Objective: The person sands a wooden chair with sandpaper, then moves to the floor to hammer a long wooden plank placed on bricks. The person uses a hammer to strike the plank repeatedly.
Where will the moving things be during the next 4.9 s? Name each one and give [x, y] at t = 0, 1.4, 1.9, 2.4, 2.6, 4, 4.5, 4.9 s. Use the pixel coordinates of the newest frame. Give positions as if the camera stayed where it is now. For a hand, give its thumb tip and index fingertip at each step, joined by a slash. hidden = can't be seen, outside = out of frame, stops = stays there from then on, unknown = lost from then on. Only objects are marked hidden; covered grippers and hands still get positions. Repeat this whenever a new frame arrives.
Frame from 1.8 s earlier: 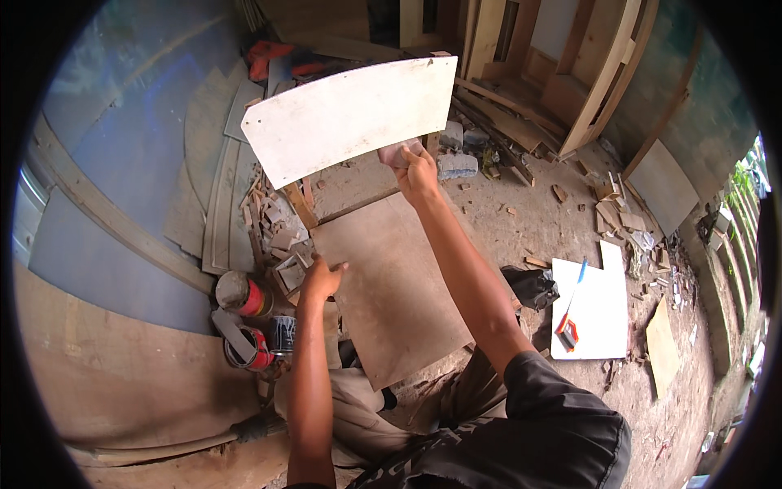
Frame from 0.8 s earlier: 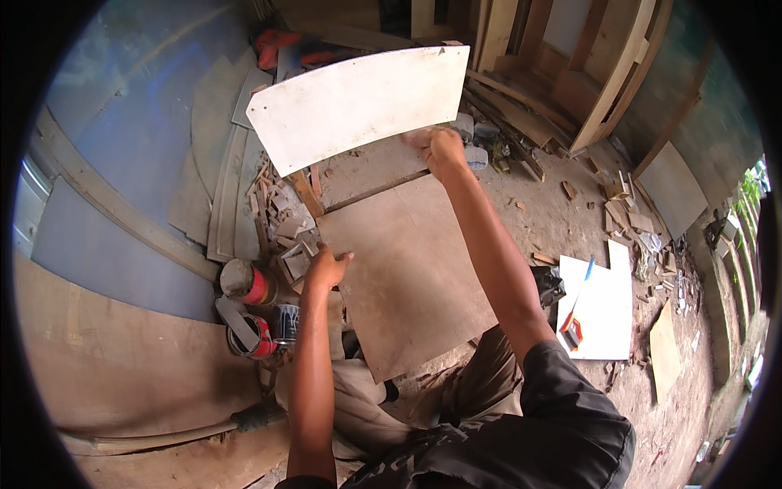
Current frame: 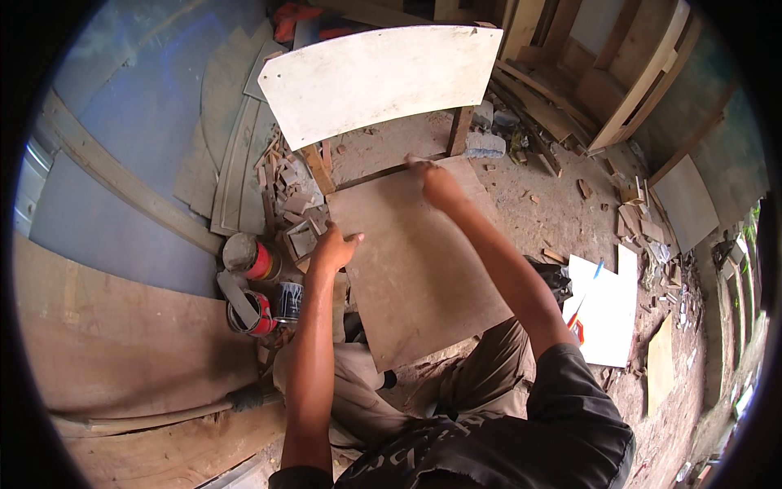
piece of sandpaper: [418, 165] [419, 170] [417, 169] [419, 167] [390, 189] [355, 215] [355, 237] [563, 218]
left hand: [361, 236]/[325, 220] [336, 223]/[330, 226] [334, 222]/[336, 224] [343, 219]/[346, 222] [333, 226]/[337, 229] [331, 227]/[346, 224] [323, 227]/[336, 228] [401, 199]/[371, 180]
right hand: [429, 177]/[410, 157] [406, 204]/[415, 171] [406, 223]/[418, 187] [397, 193]/[390, 184] [401, 204]/[386, 195] [380, 228]/[366, 209] [380, 249]/[358, 231] [563, 224]/[560, 215]

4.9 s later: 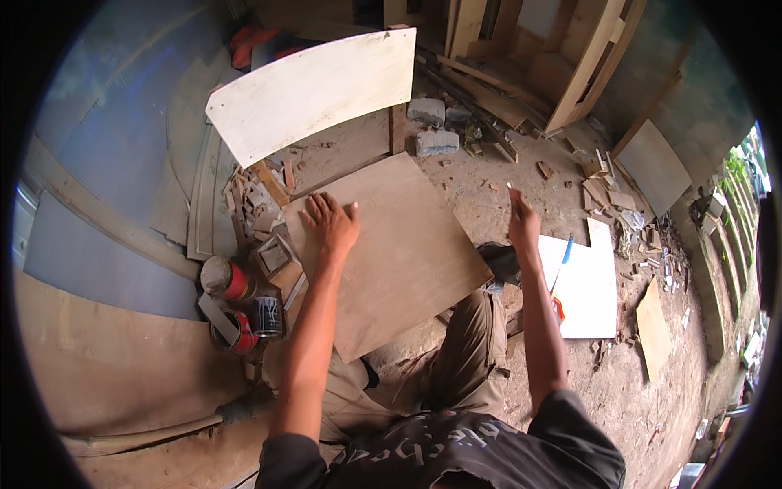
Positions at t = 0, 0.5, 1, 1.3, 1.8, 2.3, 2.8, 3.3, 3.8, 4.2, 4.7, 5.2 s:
wooden chair with white backrest: [360, 208] [360, 208] [360, 208] [360, 208] [360, 208] [358, 210] [353, 177] [348, 232] [358, 234] [363, 236] [442, 239] [597, 337]
piece of sandpaper: [512, 196] [563, 284] [539, 269] [538, 283] [520, 241] [430, 246] [463, 207] [493, 321] [483, 323] [486, 330] [577, 254] [524, 367]
left hand: [351, 203]/[322, 189] [423, 168]/[411, 154] [474, 262]/[469, 229] [453, 269]/[440, 226] [293, 168]/[285, 147] [299, 75]/[280, 62] [301, 95]/[277, 104] [339, 84]/[326, 97] [324, 89]/[311, 100] [332, 91]/[317, 103] [484, 113]/[457, 117] [696, 284]/[699, 267]
right hand: [514, 202]/[511, 194] [571, 285]/[563, 285] [542, 265]/[534, 262] [547, 281]/[539, 274] [536, 235]/[520, 227] [442, 248]/[443, 267] [478, 220]/[465, 231] [524, 328]/[501, 339] [492, 321]/[468, 334] [489, 326]/[469, 336] [580, 303]/[528, 287] [503, 356]/[497, 324]

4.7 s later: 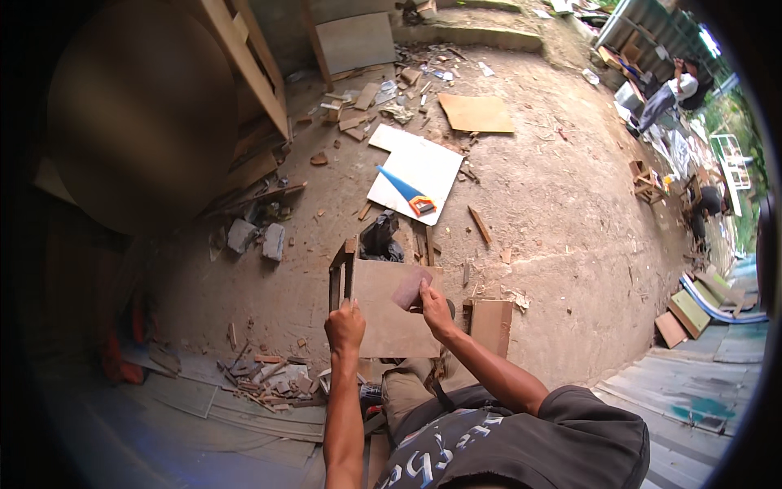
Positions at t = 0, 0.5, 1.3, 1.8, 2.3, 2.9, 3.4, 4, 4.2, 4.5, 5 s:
wooden chair with white backrest: [376, 306] [443, 243] [539, 145] [544, 155] stops
piece of sandpaper: [411, 287] [420, 310] [563, 191] [518, 256] [483, 232] [423, 328] [407, 344] [429, 257] [425, 254] [421, 248] [421, 248]
left hand: [357, 300]/[352, 307] [451, 210]/[446, 194] [546, 128]/[535, 122] [488, 187]/[476, 187] [372, 295]/[372, 300] [410, 325]/[405, 323] [397, 338]/[392, 334] [389, 313]/[386, 312] [387, 302]/[381, 301] [392, 289]/[380, 282] [377, 287]/[374, 286]
right hand: [425, 283]/[411, 293] [431, 302]/[419, 300] [577, 190]/[570, 195] [538, 248]/[529, 253] [494, 220]/[490, 233] [427, 313]/[433, 321] [447, 303]/[450, 304] [434, 262]/[438, 249] [411, 264]/[403, 251] [396, 272]/[392, 272] [385, 249]/[381, 248]

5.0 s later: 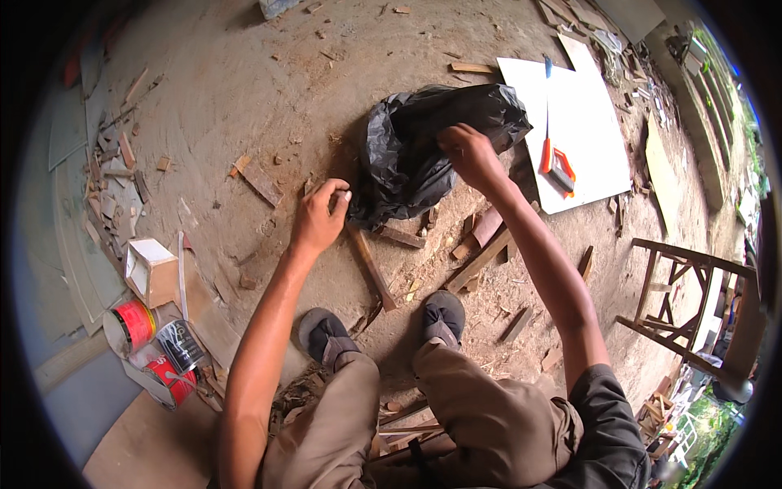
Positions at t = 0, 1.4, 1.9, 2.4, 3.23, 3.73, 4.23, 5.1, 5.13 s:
large black plastic bag: [430, 144] [439, 158] [407, 147] [419, 147] [392, 184] [409, 93] [389, 83] stops
small black plastic bag: hidden [356, 109] [239, 129] [267, 150] [271, 153] [271, 153] [265, 152] [297, 182] [298, 181]
left hand: [348, 193]/[346, 185] [317, 63]/[330, 75] [196, 111]/[220, 102] [290, 167]/[267, 160] [320, 179]/[320, 167] [305, 56]/[304, 56] [247, 175]/[240, 168] [257, 214]/[252, 192] [254, 214]/[249, 191]
right hand: [444, 147]/[437, 138] [431, 125]/[433, 110] [412, 179]/[414, 172] [411, 179]/[408, 148] [417, 199]/[420, 161] [465, 95]/[480, 61] [371, 242]/[366, 219] [368, 173]/[384, 167] [370, 170]/[388, 166]

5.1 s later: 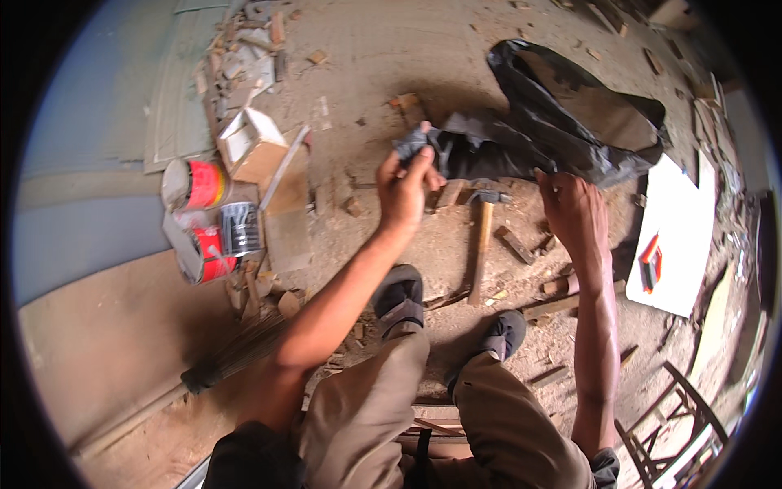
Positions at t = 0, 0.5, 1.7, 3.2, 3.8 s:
small black plastic bag: [474, 147] [475, 146] [485, 181] [543, 199] [533, 197]
long brown wooden stick: [567, 303] [567, 303] [567, 303] [579, 295] [605, 285]
left hand: [429, 151]/[427, 128] [441, 174]/[443, 149] [479, 180]/[477, 141] [545, 233]/[545, 206] [615, 379]/[631, 345]
right hand: [542, 177]/[552, 183] [467, 170]/[468, 150] [477, 188]/[473, 171] [572, 276]/[589, 291] [588, 294]/[599, 300]

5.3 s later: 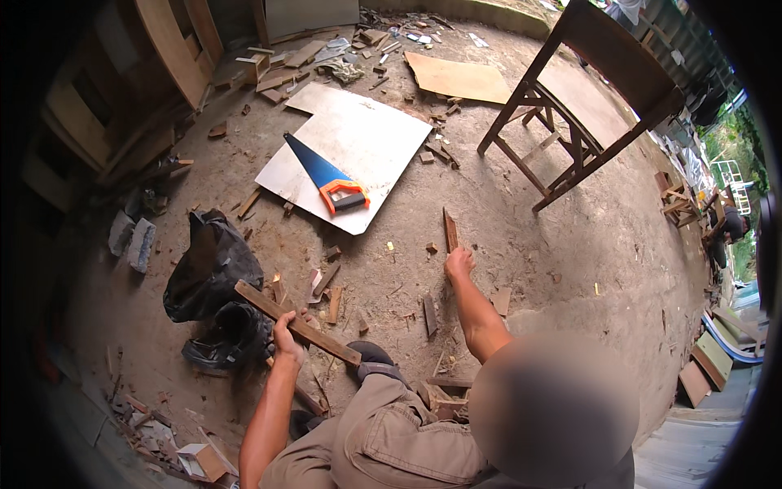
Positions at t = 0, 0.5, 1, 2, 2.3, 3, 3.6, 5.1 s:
long brown wooden stick: [299, 325] [193, 351] outside [250, 467] [256, 461] [255, 465] [251, 469] [256, 474]
reddish pointed wooden stick: [451, 240] [278, 257] [216, 406] [274, 346] [247, 422] [258, 442] [247, 450] [240, 396]
left hand: [286, 314]/[295, 309] [170, 298]/[189, 300] [169, 441]/[180, 418] [228, 425]/[230, 425] [236, 418]/[243, 421] [227, 427]/[231, 413] [218, 431]/[219, 417] [220, 434]/[236, 423]
right hand: [445, 255]/[457, 251] [288, 244]/[287, 266] [207, 381]/[222, 382] [294, 347]/[296, 331] [261, 417]/[261, 396] [276, 440]/[281, 418] [267, 427]/[283, 418] [270, 395]/[294, 386]

